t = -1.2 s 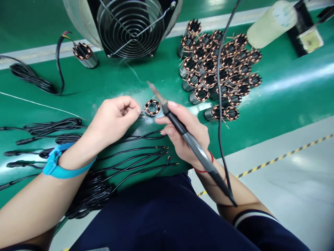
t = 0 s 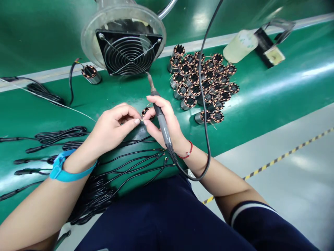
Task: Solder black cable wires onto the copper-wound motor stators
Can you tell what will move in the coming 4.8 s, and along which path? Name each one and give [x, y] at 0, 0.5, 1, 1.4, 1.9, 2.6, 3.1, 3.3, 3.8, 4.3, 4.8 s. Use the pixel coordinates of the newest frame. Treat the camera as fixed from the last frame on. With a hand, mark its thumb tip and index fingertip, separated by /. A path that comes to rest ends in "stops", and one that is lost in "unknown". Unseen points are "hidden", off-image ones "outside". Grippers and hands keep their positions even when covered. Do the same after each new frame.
soldering iron: [161, 120] [157, 126] [173, 115] [163, 116] [199, 142] [208, 141] [208, 141] [199, 136] [170, 116] [161, 120] [170, 117]
bundled black cable: [62, 135] [63, 135] [75, 132] [79, 131] [79, 129] [83, 130] [82, 131] [82, 131] [81, 130] [76, 132] [76, 133]
thin solder wire: [50, 100] [50, 100] [61, 88] [72, 105] stops
left hand: [139, 120]/[140, 122] [134, 116]/[135, 119] [148, 113]/[148, 118] [147, 115]/[146, 119] [147, 114]/[148, 118] [148, 113]/[148, 117] [148, 113]/[148, 117] [147, 113]/[148, 117] [147, 112]/[148, 115] [148, 112]/[146, 116] [146, 113]/[148, 114]
right hand: [146, 121]/[146, 98] [148, 124]/[141, 107] [164, 114]/[161, 93] [156, 112]/[151, 95] [178, 132]/[182, 120] [179, 131]/[182, 123] [180, 131]/[183, 122] [176, 128]/[177, 113] [160, 116]/[155, 98] [153, 121]/[146, 107] [155, 115]/[153, 95]

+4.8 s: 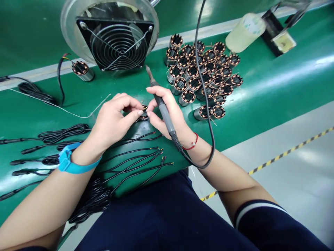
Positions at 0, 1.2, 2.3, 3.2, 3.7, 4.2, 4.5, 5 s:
soldering iron: [165, 114] [162, 112] [163, 108] [192, 136] [198, 137] stops
thin solder wire: [58, 107] [33, 82] [63, 101] stops
right hand: [150, 113]/[146, 90] [150, 113]/[146, 91] [153, 108]/[150, 86] [168, 128]/[171, 117] [168, 128]/[170, 118] [172, 126]/[173, 115] [169, 127]/[169, 117] [170, 127]/[170, 118]

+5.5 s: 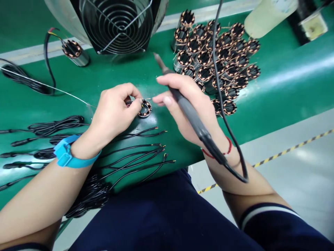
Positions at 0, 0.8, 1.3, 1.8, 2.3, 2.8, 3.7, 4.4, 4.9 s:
soldering iron: [189, 112] [167, 102] [169, 99] [166, 109] [162, 101] [153, 114] [161, 104] [187, 98] [193, 93]
copper-wound motor stator: [145, 109] [144, 108] [144, 108] [145, 108] [144, 109] [141, 118] [142, 111] [80, 63] [79, 63]
bundled black cable: [56, 125] [56, 126] [56, 127] [56, 128] [51, 128] [56, 125] [48, 127] [54, 125] [76, 121]
thin solder wire: [46, 85] [46, 85] [46, 85] [46, 85] [46, 85] [17, 45] outside hidden outside
left hand: [139, 100]/[142, 103] [137, 103]/[138, 104] [143, 99]/[142, 103] [142, 104]/[141, 107] [142, 106]/[138, 108] [138, 111]/[146, 113] [134, 98]/[134, 103] outside [59, 85]/[57, 87]
right hand: [165, 100]/[157, 81] [154, 100]/[149, 78] [155, 101]/[153, 74] [152, 106]/[149, 80] [154, 112]/[146, 78] [142, 115]/[131, 93] [153, 103]/[146, 78] [170, 91]/[171, 67] [167, 88]/[172, 67]

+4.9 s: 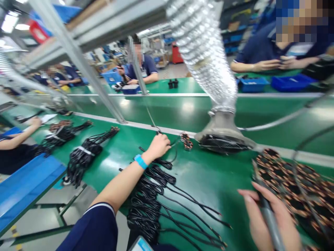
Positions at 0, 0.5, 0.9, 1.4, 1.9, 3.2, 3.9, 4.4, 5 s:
soldering iron: [268, 213] [261, 200] [261, 218] [263, 219] [242, 210] [239, 206] [237, 201] [243, 203] [242, 200]
copper-wound motor stator: hidden hidden hidden hidden [277, 212] [215, 188] [213, 187] [214, 189] [214, 189]
bundled black cable: [163, 164] [159, 163] [160, 162] [152, 139] [148, 138] stops
thin solder wire: [150, 116] [147, 117] [137, 131] [127, 125] [162, 128] stops
left hand: [169, 146]/[167, 145] [160, 145]/[159, 147] [153, 161]/[155, 158] [149, 137]/[148, 140] [203, 197]/[198, 206] [205, 189]/[204, 188] [204, 184]/[205, 187] [203, 184]/[205, 185] [208, 188]/[213, 184]
right hand: [242, 193]/[248, 181] [237, 189]/[244, 179] [237, 190]/[241, 181] [240, 193]/[243, 183] [219, 198]/[228, 184] [228, 203]/[228, 184] [218, 188]/[224, 176] [227, 196]/[226, 181] [220, 186]/[226, 173]

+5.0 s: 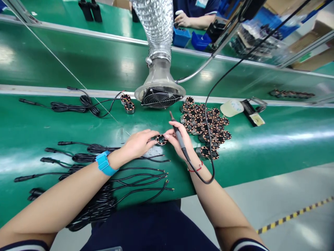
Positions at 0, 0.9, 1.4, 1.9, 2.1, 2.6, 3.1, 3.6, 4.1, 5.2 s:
soldering iron: [180, 139] [171, 143] [184, 141] [185, 145] [186, 146] [184, 146] [182, 149] [197, 167] [198, 168] [187, 153]
bundled black cable: [101, 149] [101, 149] [107, 149] stops
left hand: [156, 141]/[160, 136] [155, 140]/[154, 144] [153, 159]/[153, 159] [161, 143]/[155, 147] [161, 143]/[155, 148] [163, 142]/[155, 153] [162, 139]/[158, 143] [157, 136]/[156, 139] stops
right hand: [165, 135]/[169, 123] [159, 147]/[162, 131] [171, 141]/[181, 124] [171, 142]/[179, 127] [171, 142]/[180, 128] [169, 144]/[179, 130] [172, 143]/[177, 128] [179, 158]/[183, 152] [177, 158]/[181, 151] [174, 143]/[172, 131]

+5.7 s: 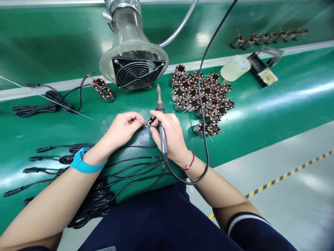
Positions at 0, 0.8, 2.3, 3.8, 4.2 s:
soldering iron: [162, 130] [162, 127] [171, 128] [183, 151] [159, 130]
copper-wound motor stator: [153, 123] [153, 123] [148, 130] stops
bundled black cable: [81, 149] [80, 150] [85, 147] [89, 146] [85, 147]
thin solder wire: [48, 99] [48, 99] [74, 95] [95, 108] [88, 106]
right hand: [152, 128]/[148, 112] [153, 126]/[150, 109] [160, 126]/[158, 109] [165, 142]/[166, 128] [156, 129]/[146, 114]

